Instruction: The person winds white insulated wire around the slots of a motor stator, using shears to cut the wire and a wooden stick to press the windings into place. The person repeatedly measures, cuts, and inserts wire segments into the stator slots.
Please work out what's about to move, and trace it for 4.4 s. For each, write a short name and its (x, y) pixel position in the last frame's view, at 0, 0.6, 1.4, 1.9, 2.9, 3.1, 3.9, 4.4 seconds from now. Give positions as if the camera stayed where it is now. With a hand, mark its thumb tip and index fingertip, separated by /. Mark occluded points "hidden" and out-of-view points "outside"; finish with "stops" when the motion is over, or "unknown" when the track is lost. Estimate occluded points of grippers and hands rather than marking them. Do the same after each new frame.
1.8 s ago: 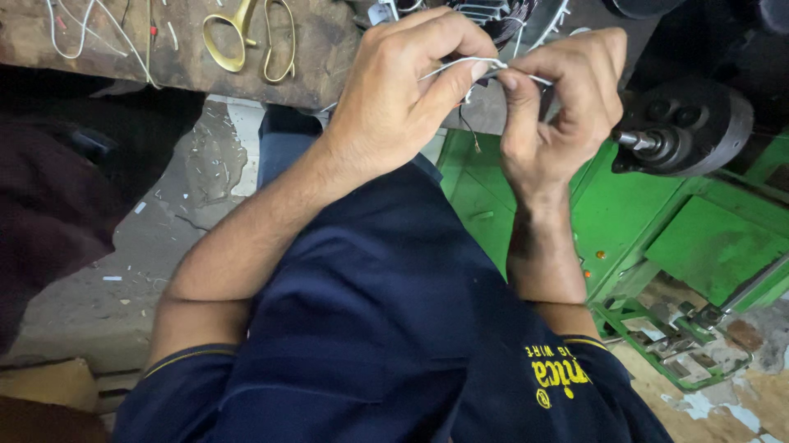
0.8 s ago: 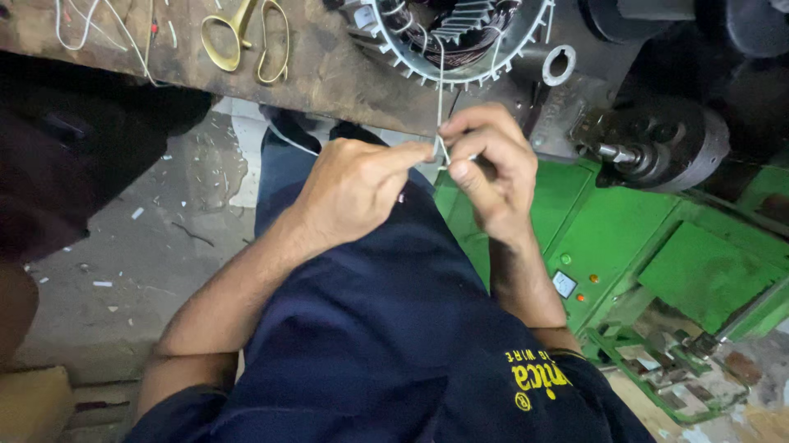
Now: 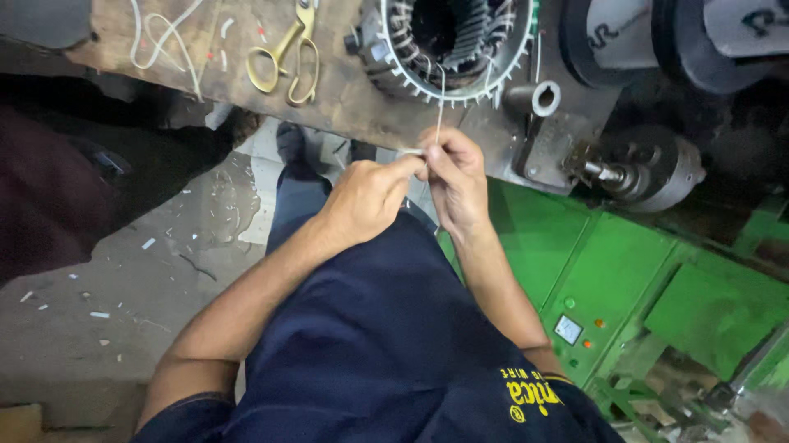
gold-handled shears: (297, 31) (297, 31) (284, 3) (306, 87) (444, 168) (447, 167) (473, 188) (447, 179)
length of white lacing string: (438, 133) (425, 135) (444, 127) (438, 128) (424, 120) (419, 114) (436, 135) (438, 127)
left hand: (405, 179)/(422, 170) (387, 162)/(403, 163) (463, 114)/(453, 109) (457, 140)/(455, 139) (429, 152)/(434, 143) (426, 156)/(432, 145) (438, 152)/(440, 153) (425, 153)/(437, 144)
right hand: (431, 143)/(424, 142) (417, 142)/(417, 139) (281, 70)/(277, 41) (306, 87)/(307, 73) (385, 213)/(444, 175) (385, 213)/(447, 176) (454, 231)/(445, 195) (407, 234)/(443, 178)

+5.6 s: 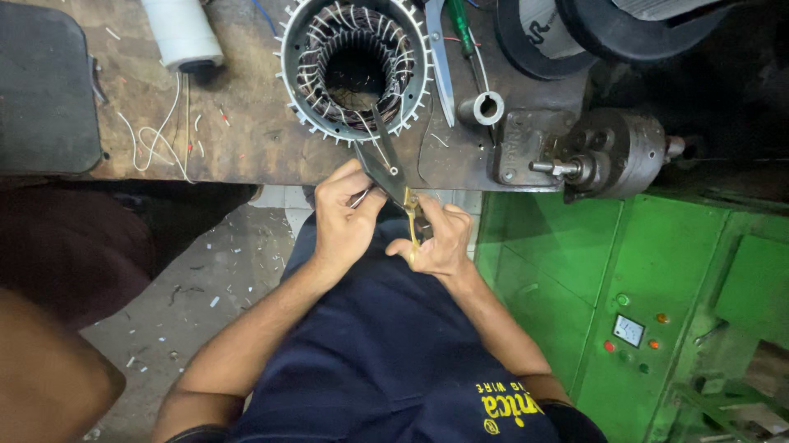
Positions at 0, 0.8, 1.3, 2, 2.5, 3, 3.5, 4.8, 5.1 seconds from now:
gold-handled shears: (404, 194) (408, 196) (410, 193) (407, 191) (406, 191) (452, 165) (439, 141) stops
length of white lacing string: (376, 153) (385, 165) (383, 158) (384, 167) (383, 162) (376, 185) (398, 193) (535, 355) (526, 335)
left hand: (384, 189)/(390, 179) (379, 187)/(379, 179) (378, 190)/(381, 181) (366, 190)/(377, 175) (364, 191)/(376, 178) (372, 213)/(378, 198) (386, 284)/(399, 273) (485, 377)/(498, 325) (533, 407)/(549, 366)
right hand: (379, 252)/(413, 192) (387, 254)/(416, 192) (388, 251)/(417, 191) (392, 258)/(415, 192) (391, 255)/(414, 196) (434, 200)/(453, 179) (404, 209)/(393, 209) (575, 436)/(573, 435) (573, 395)/(573, 389)

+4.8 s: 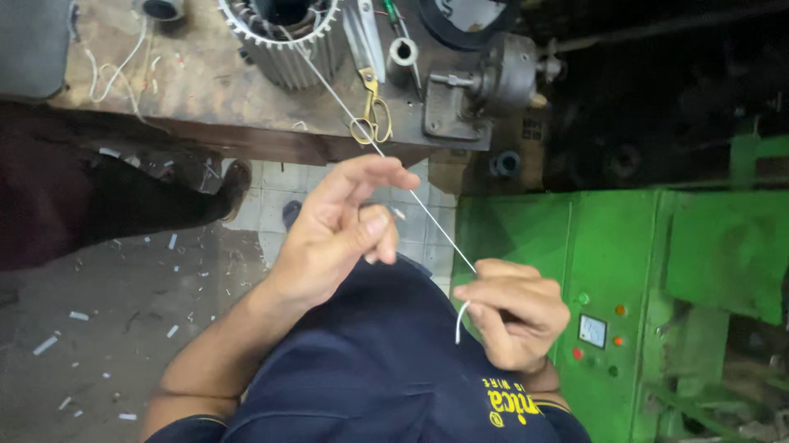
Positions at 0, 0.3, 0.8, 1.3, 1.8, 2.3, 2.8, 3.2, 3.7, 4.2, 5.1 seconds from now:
length of white lacing string: (425, 212) (427, 213) (381, 184) (402, 224) (400, 209) (403, 206) (417, 196) (422, 206) (415, 202) (430, 224) (438, 202)
left hand: (372, 223)/(386, 174) (422, 258)/(436, 215) (434, 256)/(431, 244) (382, 259)/(391, 193) (418, 278)/(440, 250) (418, 275)/(438, 263) (425, 279)/(455, 198) (438, 292)/(491, 234) (453, 287)/(487, 255) (462, 286)/(466, 263) (403, 236)/(399, 239)
right hand: (471, 301)/(465, 292) (476, 276)/(476, 269) (429, 296)/(427, 295) (442, 304)/(442, 310) (441, 300)/(441, 303) (442, 292)/(444, 299) (457, 276)/(460, 273) (453, 280)/(457, 277) (453, 288)/(455, 281) (450, 288)/(455, 284) (446, 257)/(449, 254)

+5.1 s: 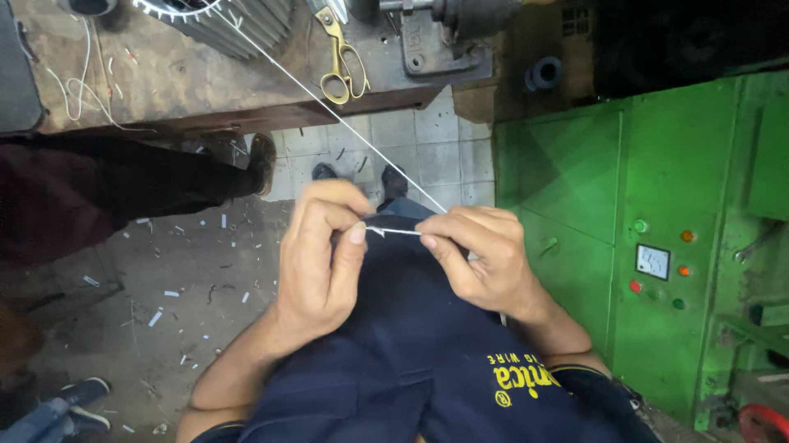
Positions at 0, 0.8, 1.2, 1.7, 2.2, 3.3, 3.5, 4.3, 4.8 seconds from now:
length of white lacing string: (401, 175) (396, 165) (367, 165) (377, 167) (373, 164) (390, 177) (388, 176) (390, 189) (388, 191)
left hand: (358, 225)/(354, 230) (369, 225)/(365, 222) (395, 220)/(390, 219) (395, 263)/(386, 255) (397, 236)/(370, 239) (364, 202)/(363, 203) (376, 215)/(376, 216) (395, 259)/(376, 255) (398, 262)/(390, 254)
right hand: (425, 234)/(426, 231) (432, 237)/(437, 235) (406, 249)/(403, 239) (421, 241)/(423, 230) (415, 244)/(420, 241) (412, 236)/(415, 233) (397, 241)/(397, 234) (406, 251)/(414, 240) (416, 255)/(424, 251)

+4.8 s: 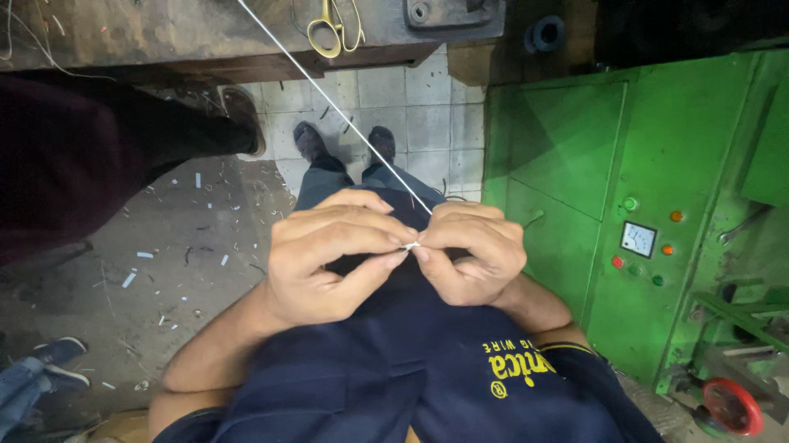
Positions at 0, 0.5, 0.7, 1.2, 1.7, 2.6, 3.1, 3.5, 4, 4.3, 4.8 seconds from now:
length of white lacing string: (388, 167) (387, 165) (390, 168) (356, 128) (395, 136) outside outside outside outside outside outside
left hand: (398, 249)/(391, 241) (404, 252)/(402, 242) (382, 230)/(372, 229) (400, 251)/(412, 193) outside outside outside outside outside outside outside
right hand: (415, 239)/(425, 236) (416, 243)/(423, 242) (413, 243)/(421, 240) (429, 233)/(433, 230) (475, 247)/(478, 245) outside (250, 1)/outside (249, 18)/(256, 28) unknown

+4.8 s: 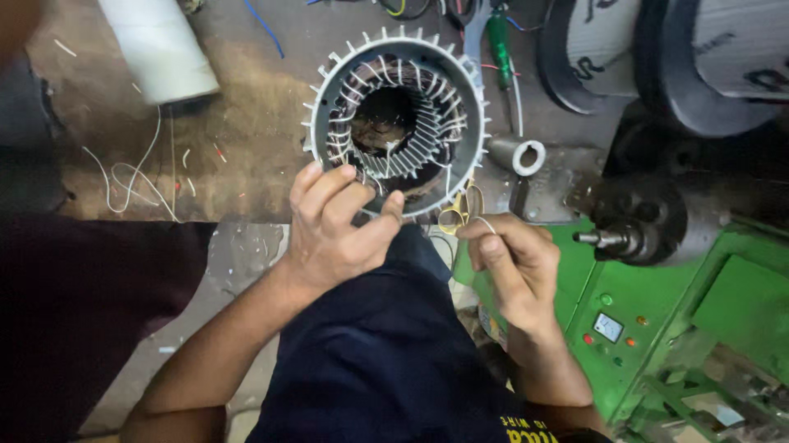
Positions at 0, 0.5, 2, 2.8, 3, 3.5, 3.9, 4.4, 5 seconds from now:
gold-handled shears: (461, 203) (461, 203) (461, 203) (461, 203) (461, 203) (461, 201) (439, 258) (435, 237) (444, 235)
length of white lacing string: (486, 224) (392, 153) (437, 265) (304, 262) (291, 278) (286, 295) (280, 289) (274, 278) (281, 275)
left hand: (397, 200)/(388, 221) (399, 212)/(397, 234) (415, 206)/(416, 203) (417, 200)/(428, 193) (424, 210)/(420, 205) (423, 211)/(424, 204) (413, 208)/(422, 202) (414, 221)/(422, 214) (423, 220)/(422, 218)
right hand: (487, 239)/(467, 236) (451, 176)/(408, 159) (442, 298)/(425, 282) (85, 74)/(190, 60) unknown

